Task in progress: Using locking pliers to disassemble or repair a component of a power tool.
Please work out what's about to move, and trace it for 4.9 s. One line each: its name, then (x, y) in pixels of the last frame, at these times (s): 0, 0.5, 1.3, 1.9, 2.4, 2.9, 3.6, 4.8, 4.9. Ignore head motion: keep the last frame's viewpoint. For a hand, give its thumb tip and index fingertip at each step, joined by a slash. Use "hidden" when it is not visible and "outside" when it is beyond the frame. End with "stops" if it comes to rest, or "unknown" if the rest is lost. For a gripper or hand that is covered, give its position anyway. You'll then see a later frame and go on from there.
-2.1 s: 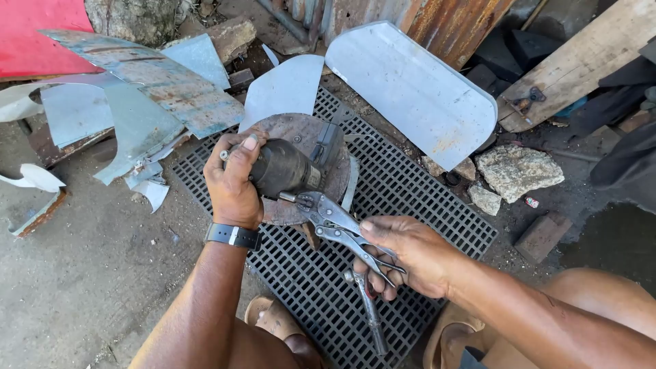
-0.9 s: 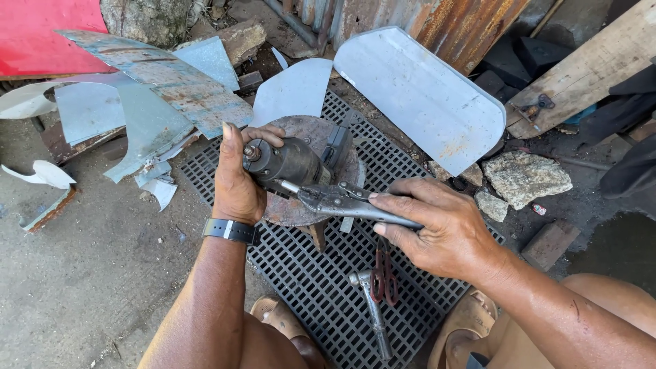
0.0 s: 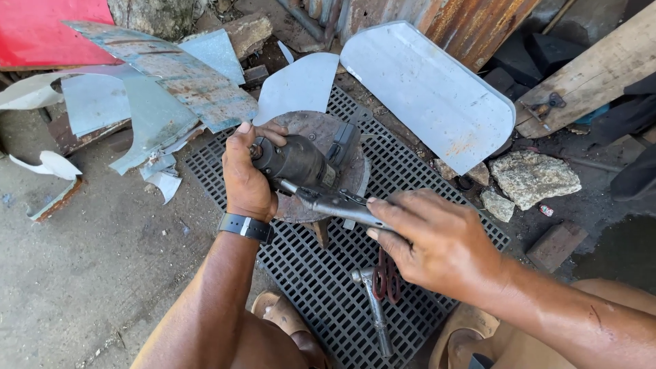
dark cylindrical power tool motor: (294, 161) (300, 162) (294, 162) (290, 163) (286, 162) (286, 156) (288, 150) stops
steel locking pliers with clamped bit: (348, 207) (355, 220) (458, 216) (537, 233) (454, 246) (454, 148) (371, 201) (361, 203) (361, 203)
left hand: (241, 128)/(280, 143) (249, 125)/(284, 145) (271, 151)/(275, 120) (277, 173)/(258, 133) (280, 162)/(259, 125) (293, 147)/(264, 124) (306, 154)/(272, 127) (310, 151)/(276, 130) (310, 151)/(275, 132)
right hand: (374, 233)/(373, 206) (381, 225)/(363, 235) (482, 255)/(469, 212) (531, 274)/(528, 247) (466, 296)/(453, 246) (460, 221)/(485, 136) (400, 245)/(402, 203) (392, 246)/(393, 205) (393, 244)/(394, 203)

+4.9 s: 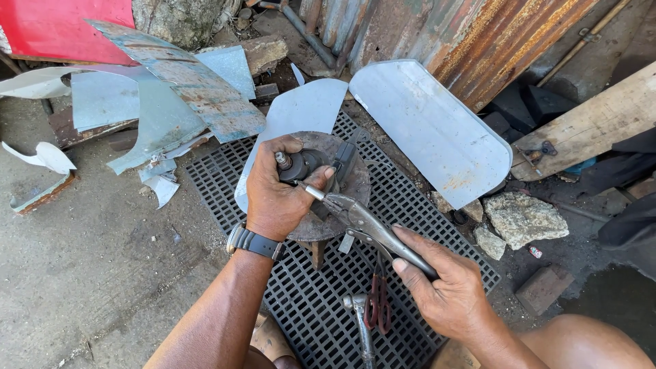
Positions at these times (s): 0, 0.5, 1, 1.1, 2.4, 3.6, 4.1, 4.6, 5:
steel locking pliers with clamped bit: (371, 227) (377, 225) (390, 220) (394, 224) (379, 222) (390, 210) (385, 216) (380, 226) (372, 220)
left hand: (327, 171)/(296, 149) (328, 169)/(299, 150) (336, 170)/(311, 152) (338, 171)/(313, 154) (336, 168)/(308, 149) (341, 171)/(316, 151) (336, 166)/(303, 149) stops
right hand: (400, 271)/(403, 230) (408, 265)/(407, 219) (418, 269)/(416, 208) (422, 261)/(415, 213) (411, 256)/(391, 208) (418, 236)/(392, 202) (409, 218)/(383, 208) (408, 256)/(387, 207) (400, 246)/(386, 220)

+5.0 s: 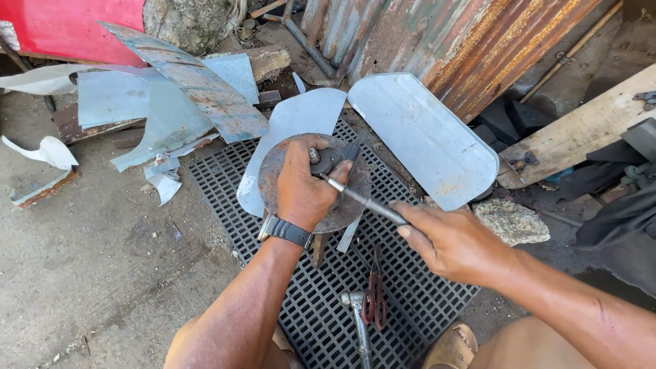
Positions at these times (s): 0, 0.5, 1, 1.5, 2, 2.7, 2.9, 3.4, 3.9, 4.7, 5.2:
steel locking pliers with clamped bit: (381, 209) (401, 230) (391, 218) (395, 213) (401, 206) (401, 207) (401, 206) (399, 214) (394, 229) (399, 203) (392, 211)
left hand: (348, 163)/(322, 147) (350, 168)/(329, 150) (358, 169)/(331, 150) (363, 172)/(334, 153) (365, 172)/(334, 153) (364, 177)/(337, 154) (362, 176)/(337, 151) (361, 169)/(331, 152) stops
right hand: (406, 231)/(393, 210) (422, 250)/(404, 216) (411, 240)/(398, 215) (416, 239)/(401, 216) (420, 230)/(407, 211) (428, 232)/(412, 209) (425, 230)/(410, 207) (417, 221)/(398, 211) (419, 250)/(402, 224) (415, 227)/(403, 208) (409, 235)/(398, 201)

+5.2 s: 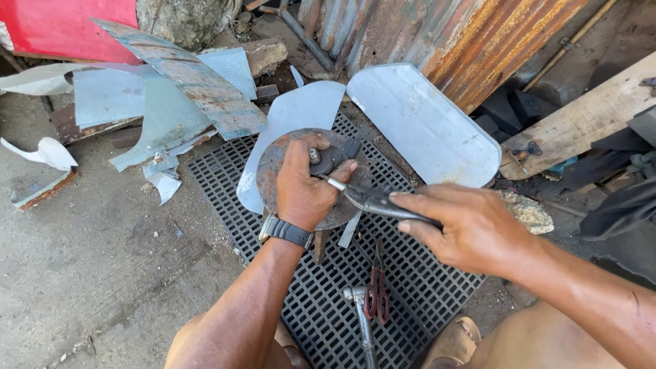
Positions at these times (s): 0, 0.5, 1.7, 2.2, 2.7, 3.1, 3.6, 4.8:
steel locking pliers with clamped bit: (390, 206) (398, 225) (380, 204) (390, 201) (387, 200) (386, 196) (378, 207) (390, 196)
left hand: (353, 165)/(327, 146) (352, 166)/(320, 146) (349, 158)/(319, 142) (344, 155)/(312, 137) (350, 160)/(317, 141) (349, 165)/(323, 143) (346, 157)/(317, 141) (353, 166)/(328, 148)
right hand: (406, 230)/(395, 195) (417, 226)/(391, 224) (394, 222)/(386, 206) (406, 224)/(392, 201) (400, 221)/(389, 198) (413, 223)/(392, 198) (391, 222)/(373, 213) (417, 213)/(390, 194)

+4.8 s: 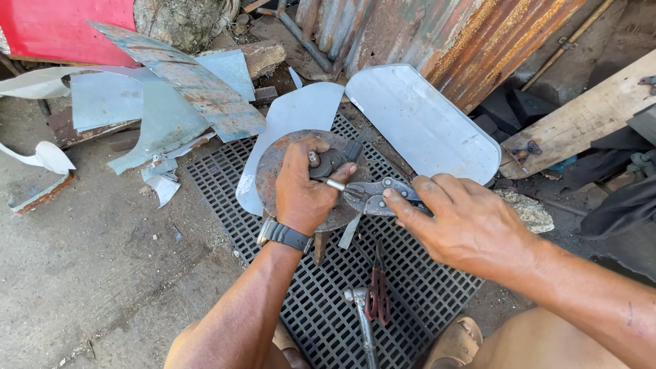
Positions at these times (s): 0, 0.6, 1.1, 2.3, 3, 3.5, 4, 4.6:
steel locking pliers with clamped bit: (390, 198) (382, 229) (382, 209) (406, 236) (389, 223) (378, 210) (383, 198) (386, 226)
left hand: (352, 168)/(326, 149) (346, 161)/(315, 143) (352, 165)/(318, 146) (349, 169)/(324, 148) (346, 169)/(321, 145) (347, 169)/(322, 146) (349, 166)/(323, 147) (346, 161)/(317, 144)
right hand: (416, 215)/(389, 196) (399, 224)/(370, 222) (399, 226)/(386, 197) (426, 258)/(392, 236) (396, 252)/(392, 209) (399, 237)/(389, 195) (400, 223)/(386, 189) (399, 240)/(377, 227)

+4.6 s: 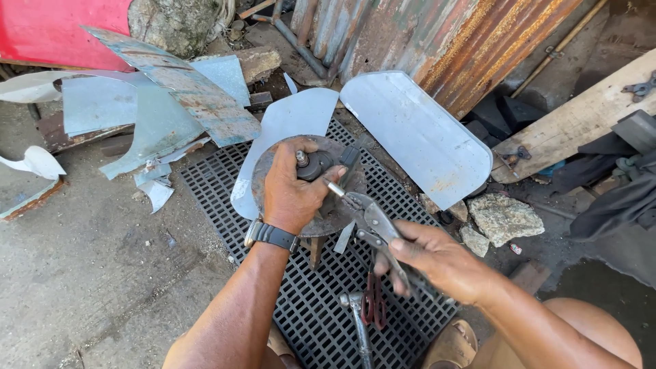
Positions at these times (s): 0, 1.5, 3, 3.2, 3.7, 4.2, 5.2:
steel locking pliers with clamped bit: (380, 230) (368, 233) (371, 207) (370, 217) (377, 233) (409, 196) (395, 204)
left hand: (341, 166)/(311, 149) (340, 174)/(316, 152) (342, 172)/(318, 150) (340, 174)/(316, 153) (338, 177)/(316, 154) (321, 164)/(304, 145) (320, 178)/(322, 167)
right hand: (394, 243)/(372, 231) (381, 226)/(357, 243) (401, 242)/(386, 209) (392, 248)/(384, 209) (398, 254)/(370, 239) (421, 237)/(412, 197) (419, 239)/(415, 202)

